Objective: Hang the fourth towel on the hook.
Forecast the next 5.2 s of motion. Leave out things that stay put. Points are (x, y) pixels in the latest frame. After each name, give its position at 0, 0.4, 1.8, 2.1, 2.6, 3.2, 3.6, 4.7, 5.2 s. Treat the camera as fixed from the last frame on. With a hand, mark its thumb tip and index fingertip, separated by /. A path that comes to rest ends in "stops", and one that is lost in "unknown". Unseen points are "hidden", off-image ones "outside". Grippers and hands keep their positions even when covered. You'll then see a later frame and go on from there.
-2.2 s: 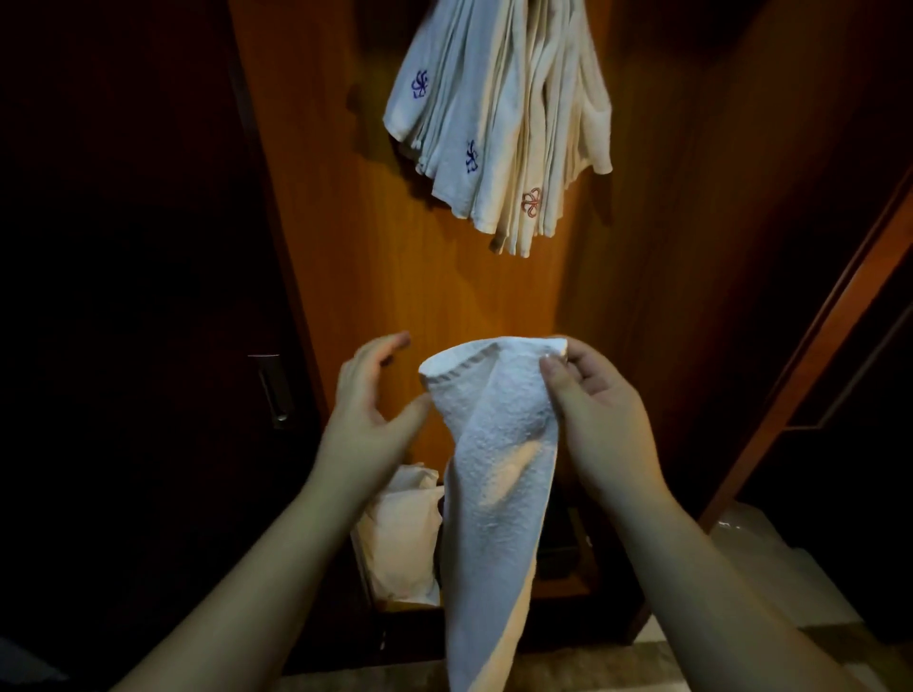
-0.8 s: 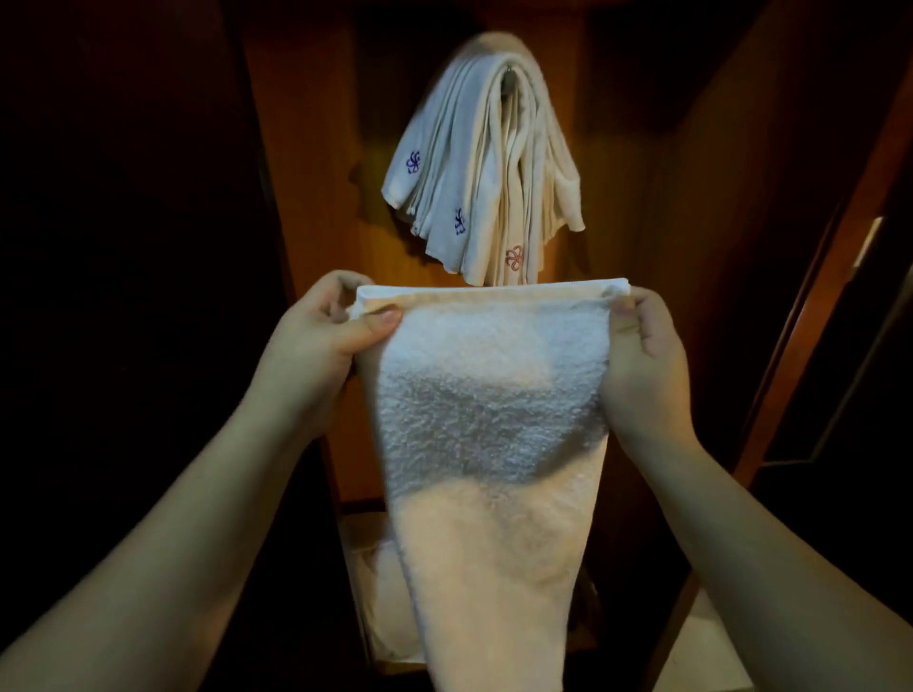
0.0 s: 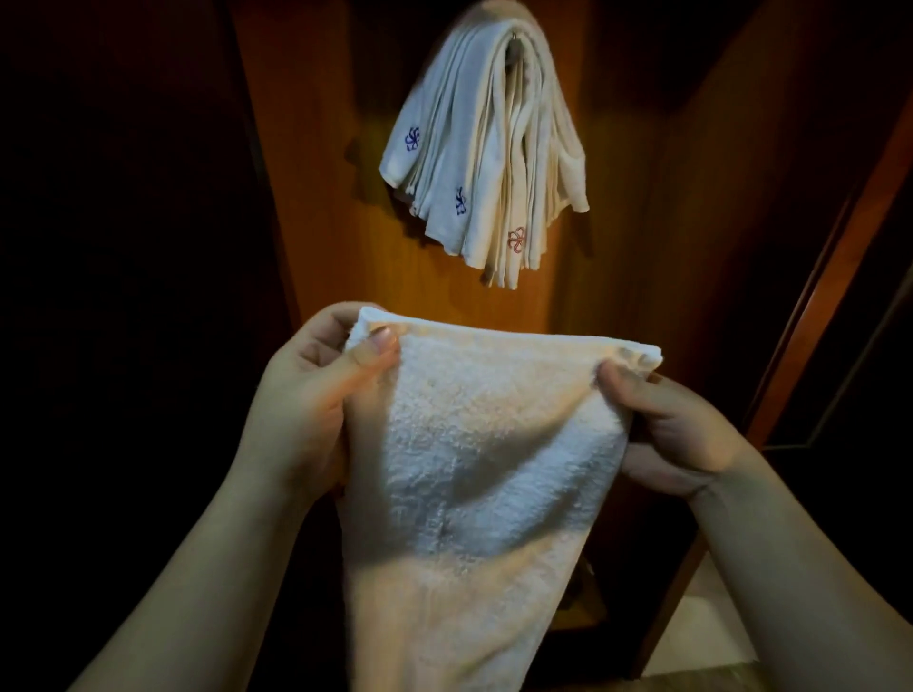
white towel with red flower: (474, 492) (484, 531) (469, 567) (466, 522) (486, 479) (462, 511) (448, 490) (482, 460) (483, 462)
left hand: (400, 347)/(398, 332) (411, 408)/(418, 397) (481, 422)/(474, 360) (452, 350)/(448, 317) (431, 374)/(417, 365) (424, 399)/(414, 386) (420, 357)/(418, 307) (440, 261)/(423, 267) (464, 244)/(463, 283)
right hand: (591, 373)/(540, 359) (519, 391)/(503, 399) (472, 427)/(441, 419) (497, 378)/(462, 381) (466, 360)/(458, 358) (476, 391)/(474, 328) (469, 339)/(476, 331) (505, 498)/(465, 470) (503, 397)/(477, 415)

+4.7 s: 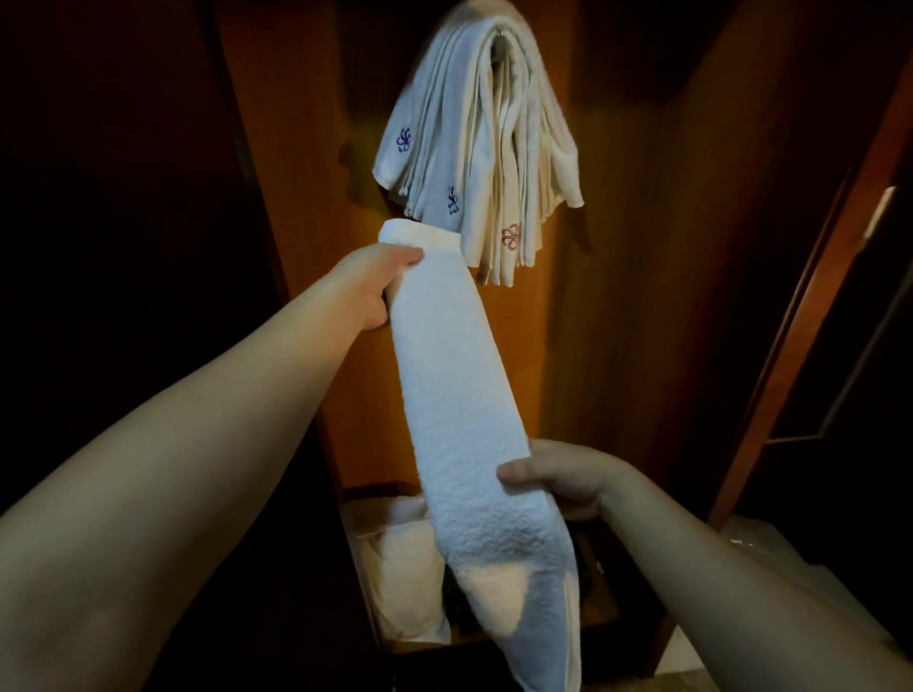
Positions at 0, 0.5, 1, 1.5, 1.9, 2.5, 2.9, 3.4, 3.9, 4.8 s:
white towel with red flower: (474, 457) (475, 457) (475, 292) (545, 258) (553, 310) (458, 301) (445, 311) (494, 326) (515, 214) (770, 37)
left hand: (429, 260)/(411, 266) (452, 242)/(454, 281) (518, 390)/(486, 350) (419, 404)/(416, 405) (341, 393)/(340, 387) (262, 347)/(267, 317) (241, 376)/(231, 368) (319, 450)/(322, 421) (444, 405)/(457, 404) (500, 156)/(502, 179)
right hand: (493, 493)/(458, 468) (489, 392)/(467, 412) (513, 243)/(497, 286) (623, 166)/(612, 202) (655, 236)/(651, 251) (627, 252)/(633, 257) (612, 262)/(606, 267) (607, 277)/(608, 279) (545, 209)/(548, 210) (639, 109)/(623, 128)

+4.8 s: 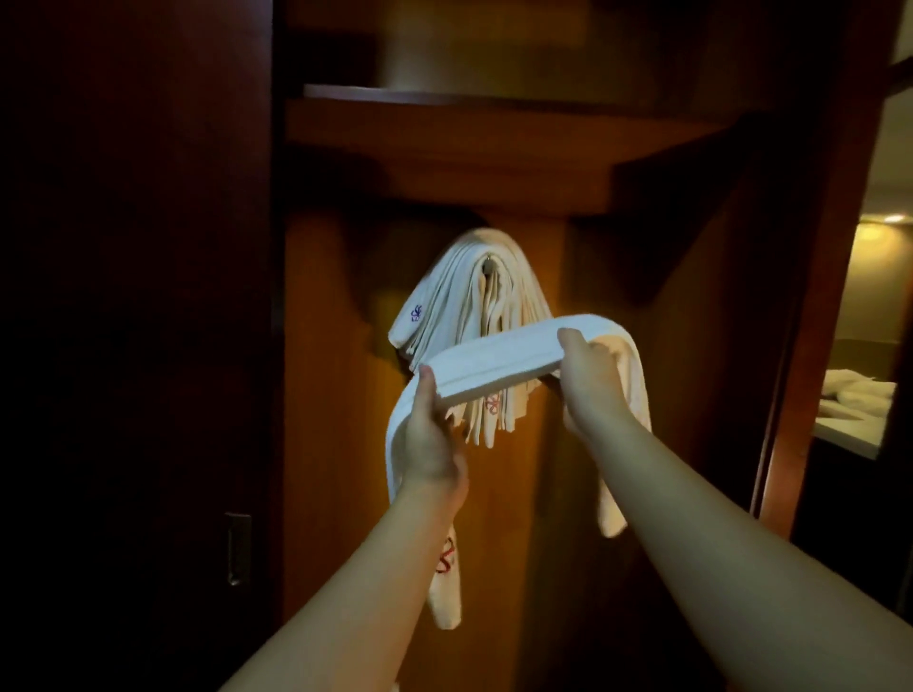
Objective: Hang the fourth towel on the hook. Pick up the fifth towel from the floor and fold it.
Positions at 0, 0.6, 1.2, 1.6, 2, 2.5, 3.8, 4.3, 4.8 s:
white towel with red flower: (514, 357) (497, 253) (466, 222) (458, 229) (463, 236) (463, 243) (448, 280) (448, 280) hidden
left hand: (432, 361)/(447, 371) (412, 267)/(420, 283) (410, 195)/(441, 232) (396, 221)/(432, 245) (439, 282)/(452, 294) (453, 300)/(472, 308) (410, 534)/(412, 522) outside outside
right hand: (562, 332)/(556, 341) (588, 266)/(593, 284) (561, 211)/(549, 240) (536, 224)/(532, 245) (541, 274)/(530, 286) (513, 299)/(493, 305) (542, 542)/(551, 523) outside outside

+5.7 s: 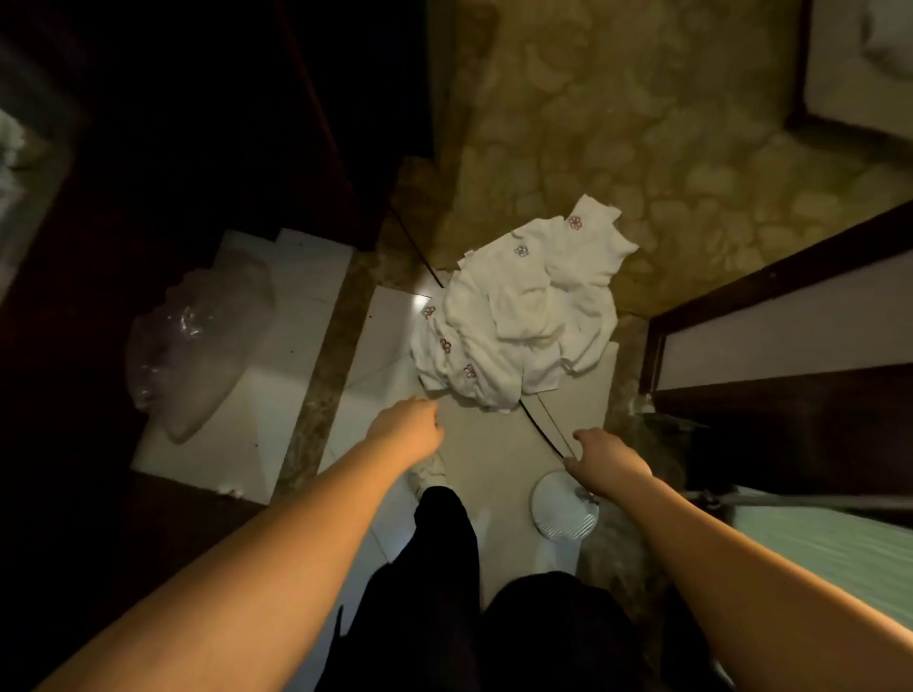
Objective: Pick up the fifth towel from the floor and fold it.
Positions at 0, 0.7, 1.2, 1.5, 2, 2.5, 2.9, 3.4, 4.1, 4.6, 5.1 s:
white towel with blue flower: (516, 293) (516, 293) (510, 303) (508, 296) (510, 298) (455, 345) (417, 346) (341, 342) outside hidden hidden
left hand: (434, 419)/(429, 416) (478, 342)/(473, 343) (508, 330)/(509, 331) (506, 321)/(494, 320) (496, 335)/(504, 326) (468, 285)/(480, 286) (400, 266)/(393, 254) outside unknown
right hand: (566, 458)/(576, 439) (520, 350)/(528, 334) (512, 353)/(505, 335) (517, 333)/(529, 316) (527, 328)/(526, 309) (475, 311)/(462, 297) (407, 257)/(407, 252) (406, 258)/(428, 286) unknown

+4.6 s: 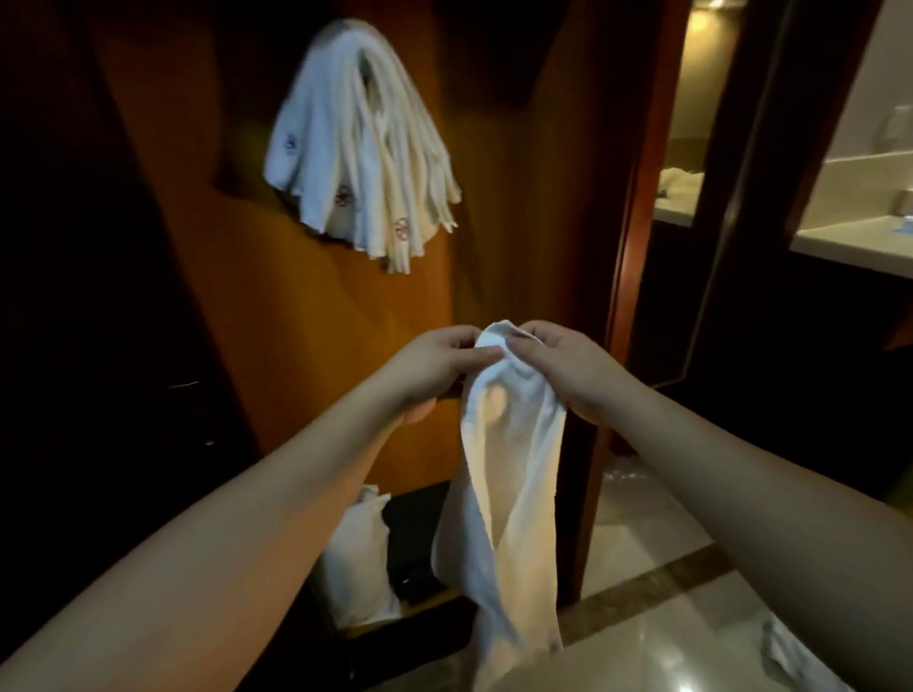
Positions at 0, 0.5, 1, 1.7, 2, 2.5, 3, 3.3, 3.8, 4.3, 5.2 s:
white towel with blue flower: (506, 499) (418, 495) (421, 468) (369, 525) (346, 621) outside (334, 666) (372, 626) (378, 610) (358, 581) (351, 629)
left hand: (502, 351)/(505, 352) (362, 404)/(362, 393) (280, 431)/(278, 428) (204, 442)/(216, 453) (257, 484)/(285, 494) (268, 558)/(329, 535) (266, 538)/(337, 526) (303, 580)/(305, 570) (231, 481)/(238, 413) (204, 465)/(183, 470) (225, 488)/(265, 478)
right hand: (502, 334)/(496, 348) (406, 307)/(409, 316) (486, 251)/(475, 275) (496, 384)/(487, 390) (416, 456)/(413, 459) (303, 542)/(312, 492) (350, 496)/(324, 489) (374, 435)/(350, 441) (442, 415)/(426, 424) (446, 376)/(422, 391) (418, 506)/(394, 488)

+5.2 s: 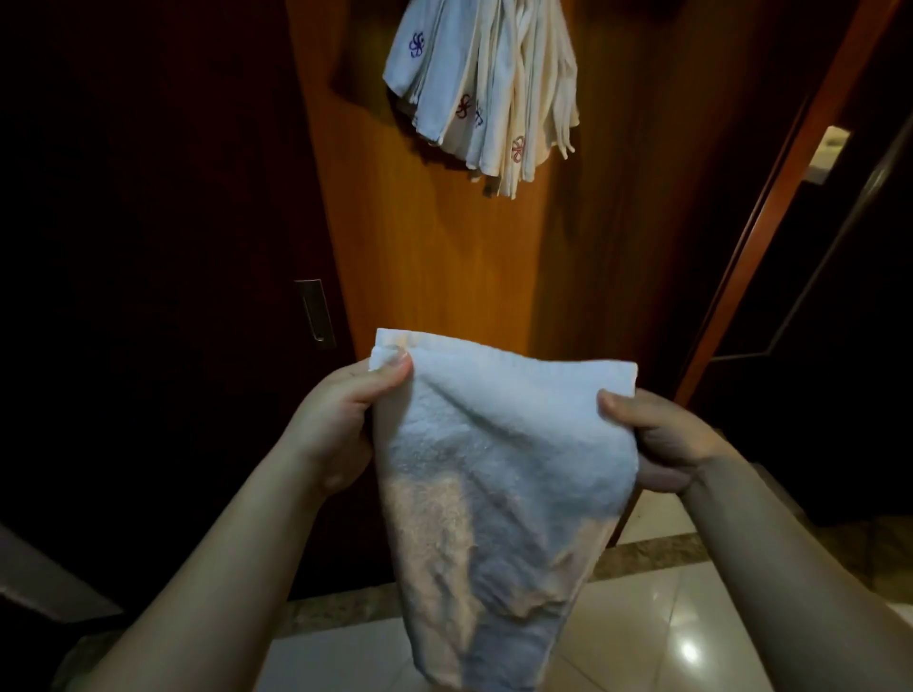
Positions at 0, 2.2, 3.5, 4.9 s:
white towel with blue flower: (496, 499) (493, 481) (487, 470) (481, 404)
left hand: (409, 358)/(441, 355) (529, 286)/(489, 214) (489, 333)/(455, 318) (509, 167)/(503, 172)
right hand: (588, 399)/(540, 388) (516, 338)/(479, 354) (531, 315)/(542, 325) (556, 307)/(475, 356)

